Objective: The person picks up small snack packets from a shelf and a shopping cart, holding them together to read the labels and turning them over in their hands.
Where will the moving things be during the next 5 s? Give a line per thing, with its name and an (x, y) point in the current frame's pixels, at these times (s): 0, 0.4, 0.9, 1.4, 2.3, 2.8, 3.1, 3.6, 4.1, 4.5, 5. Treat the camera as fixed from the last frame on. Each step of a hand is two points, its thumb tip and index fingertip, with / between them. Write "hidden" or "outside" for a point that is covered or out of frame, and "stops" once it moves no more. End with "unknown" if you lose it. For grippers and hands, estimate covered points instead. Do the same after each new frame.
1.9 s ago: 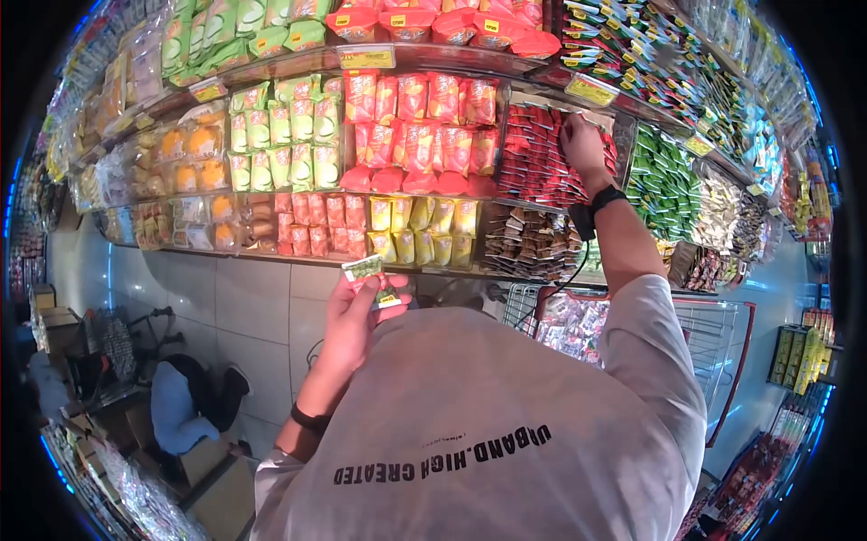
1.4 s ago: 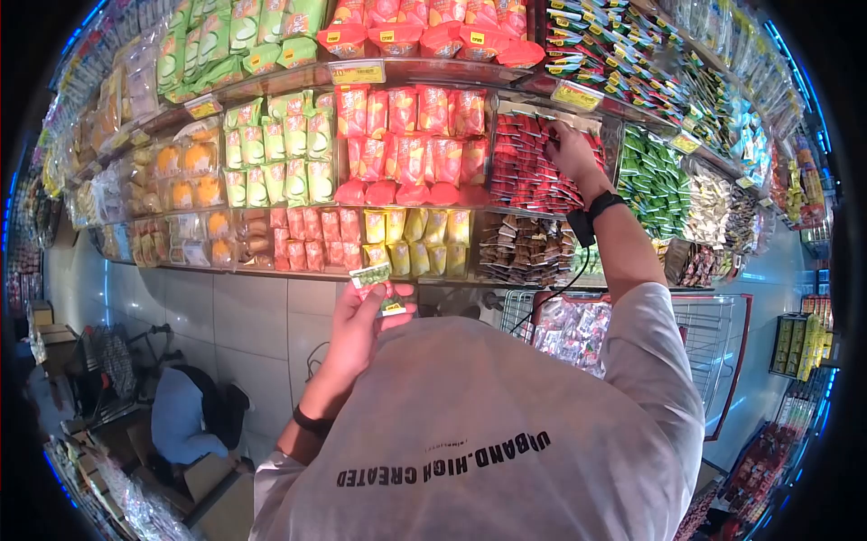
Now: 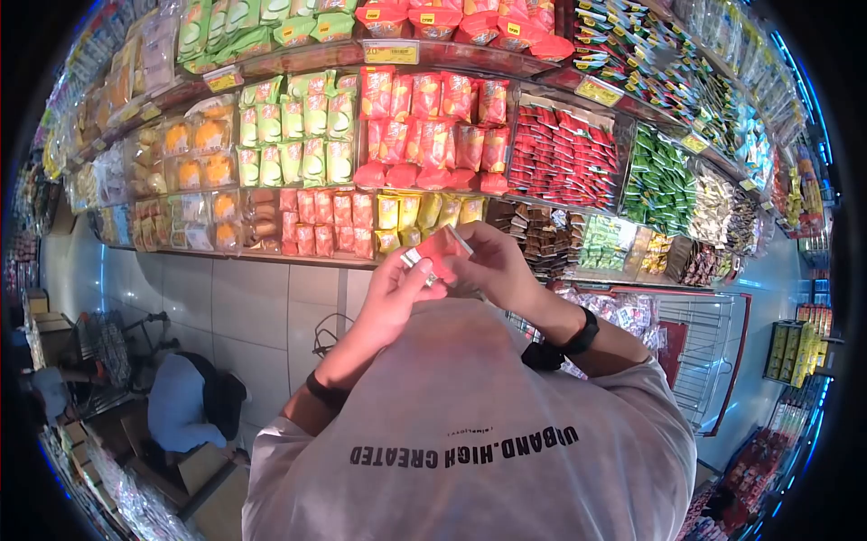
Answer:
green and white snack packet: (417, 265) (439, 276) hidden hidden hidden hidden hidden hidden hidden hidden hidden
small red snack packet: (443, 252) (463, 263) (547, 112) (528, 109) hidden hidden hidden hidden hidden hidden hidden
small red snack packet: hidden hidden hidden hidden hidden hidden (596, 386) (606, 363) (593, 340) (598, 348) (624, 356)
left hand: (425, 259)/(437, 252) (432, 258)/(448, 269) (424, 264)/(436, 272) (410, 270)/(424, 276) (535, 286)/(534, 296) (553, 295)/(545, 299) (565, 298)/(560, 303) (560, 295)/(559, 299) (550, 295)/(547, 298) (554, 295)/(555, 301) (535, 289)/(535, 295)
right hand: (451, 261)/(444, 233) (474, 270)/(460, 255) (546, 111)/(548, 99) (522, 110)/(521, 97) (594, 364)/(590, 360) (592, 383)/(601, 391) (591, 382)/(592, 388) (604, 359)/(600, 361) (591, 336)/(586, 339) (600, 343)/(597, 348) (634, 355)/(627, 355)

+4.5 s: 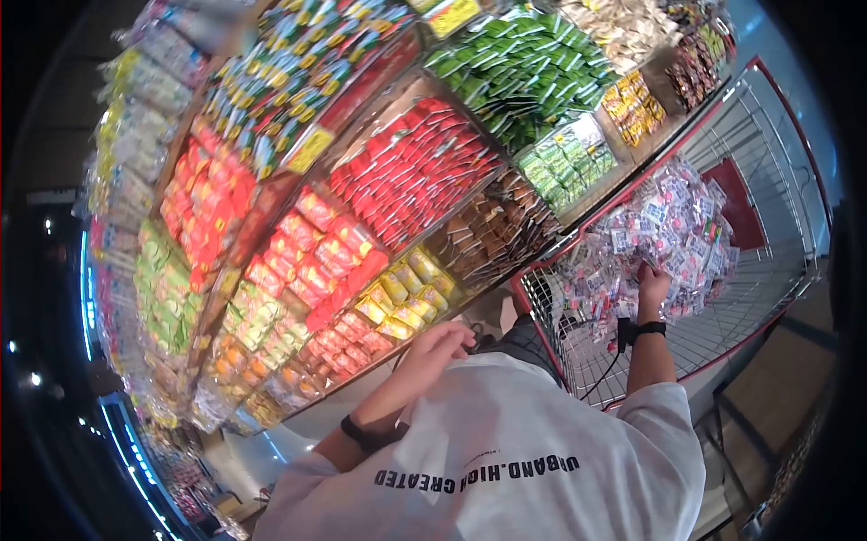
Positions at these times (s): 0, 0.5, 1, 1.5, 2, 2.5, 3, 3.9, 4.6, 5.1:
green and white snack packet: hidden hidden (401, 364) (366, 379) (367, 399) (350, 399) (335, 405) (358, 391) stops
small red snack packet: (649, 268) (662, 278) (419, 379) (380, 384) (349, 390) (388, 137) (388, 135) hidden hidden hidden
red and green snack packet: hidden hidden hidden hidden hidden (352, 401) (336, 407) (354, 387) (346, 375) (333, 384)
left hand: (458, 335)/(469, 335) (424, 351)/(434, 352) (403, 384)/(403, 354) (375, 393)/(374, 366) (356, 391)/(360, 369) (335, 397)/(340, 368) (321, 405)/(321, 382) (336, 383)/(352, 360) (344, 389)/(365, 387) (341, 386)/(362, 388)
right hand: (645, 264)/(649, 268) (671, 270)/(668, 272) (415, 379)/(413, 376) (373, 383)/(364, 373) (358, 390)/(342, 384) (390, 145)/(395, 141) (380, 135)/(386, 132) (371, 400)/(340, 384) (348, 381)/(354, 381) (363, 406)/(331, 388)

